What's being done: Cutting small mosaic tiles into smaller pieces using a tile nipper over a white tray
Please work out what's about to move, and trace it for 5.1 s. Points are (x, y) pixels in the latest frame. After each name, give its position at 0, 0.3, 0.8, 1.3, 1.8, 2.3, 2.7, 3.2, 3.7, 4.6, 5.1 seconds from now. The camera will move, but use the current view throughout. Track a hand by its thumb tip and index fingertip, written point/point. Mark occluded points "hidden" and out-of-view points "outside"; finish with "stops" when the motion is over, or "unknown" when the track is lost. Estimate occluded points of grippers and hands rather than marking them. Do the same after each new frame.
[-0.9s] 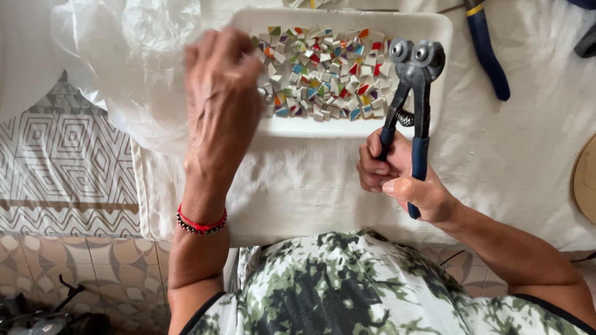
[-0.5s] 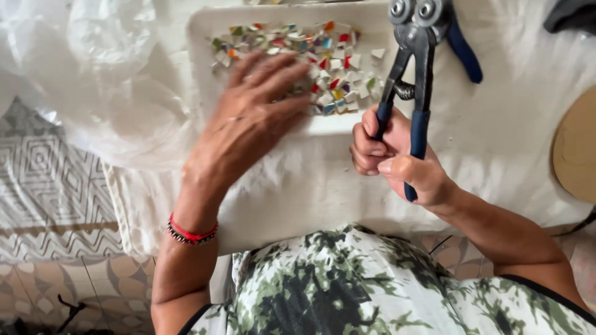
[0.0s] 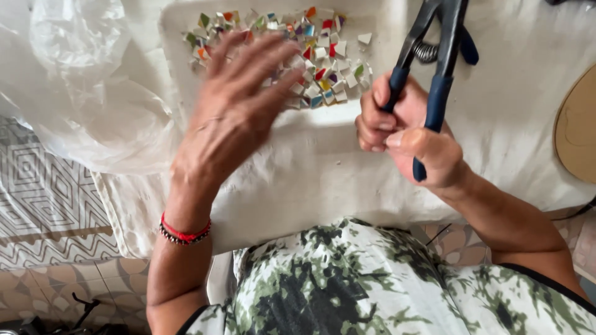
blue-handled wheeled tile nipper: (431, 51) (433, 51) (425, 56) (429, 52) (431, 51) (438, 50) (437, 50) (432, 51) (427, 52) (420, 54) (412, 58)
small blue tile piece: (317, 100) (317, 100) (317, 100) (317, 100) (317, 100) (317, 100) (317, 100) (317, 100) (317, 100) (295, 66) (279, 39)
pile of colorful mosaic tile pieces: (281, 58) (283, 57) (283, 59) (281, 58) (284, 56) (284, 56) (276, 57) (271, 56) (271, 54) (261, 58) (260, 47)
left hand: (286, 78)/(297, 62) (280, 97)/(289, 79) (271, 77)/(294, 80) (304, 87)/(316, 77) (277, 63)/(287, 60) (278, 61)/(295, 64) (320, 60)/(325, 61) (314, 72)/(322, 86) (274, 54)/(280, 62) (316, 84)/(309, 95) (276, 44)/(280, 31)
right hand: (394, 142)/(388, 111) (398, 138)/(389, 106) (393, 141)/(385, 110) (396, 138)/(387, 106) (397, 136)/(389, 104) (401, 136)/(395, 103) (400, 136)/(393, 104) (397, 137)/(390, 106) (393, 138)/(386, 107) (390, 139)/(384, 109) (383, 145)/(375, 116)

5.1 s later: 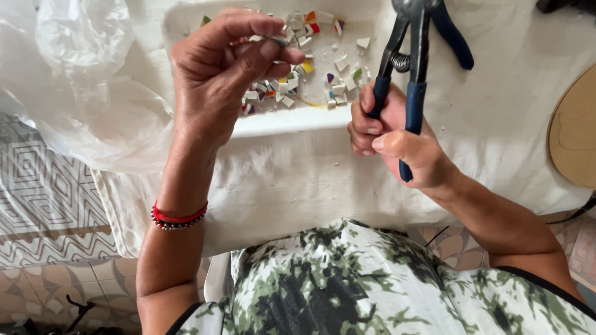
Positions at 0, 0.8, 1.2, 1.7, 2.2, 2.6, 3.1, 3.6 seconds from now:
blue-handled wheeled tile nipper: (407, 61) (339, 112) (337, 114) (336, 112) (340, 116) stops
small blue tile piece: (278, 42) (297, 60) (296, 59) (297, 60) (302, 62) (300, 61) (300, 63) (305, 65)
left hand: (276, 46)/(280, 34) (301, 66)/(294, 56) (302, 63)/(295, 55) (302, 65)/(296, 46) (308, 80)/(293, 30) (306, 74)/(298, 55) stops
right hand: (380, 145)/(372, 118) (348, 185)/(325, 164) (348, 189)/(321, 161) (350, 186)/(335, 164) (354, 190)/(338, 168) (352, 191)/(328, 167) (351, 191)/(336, 170) (339, 190)/(340, 173)

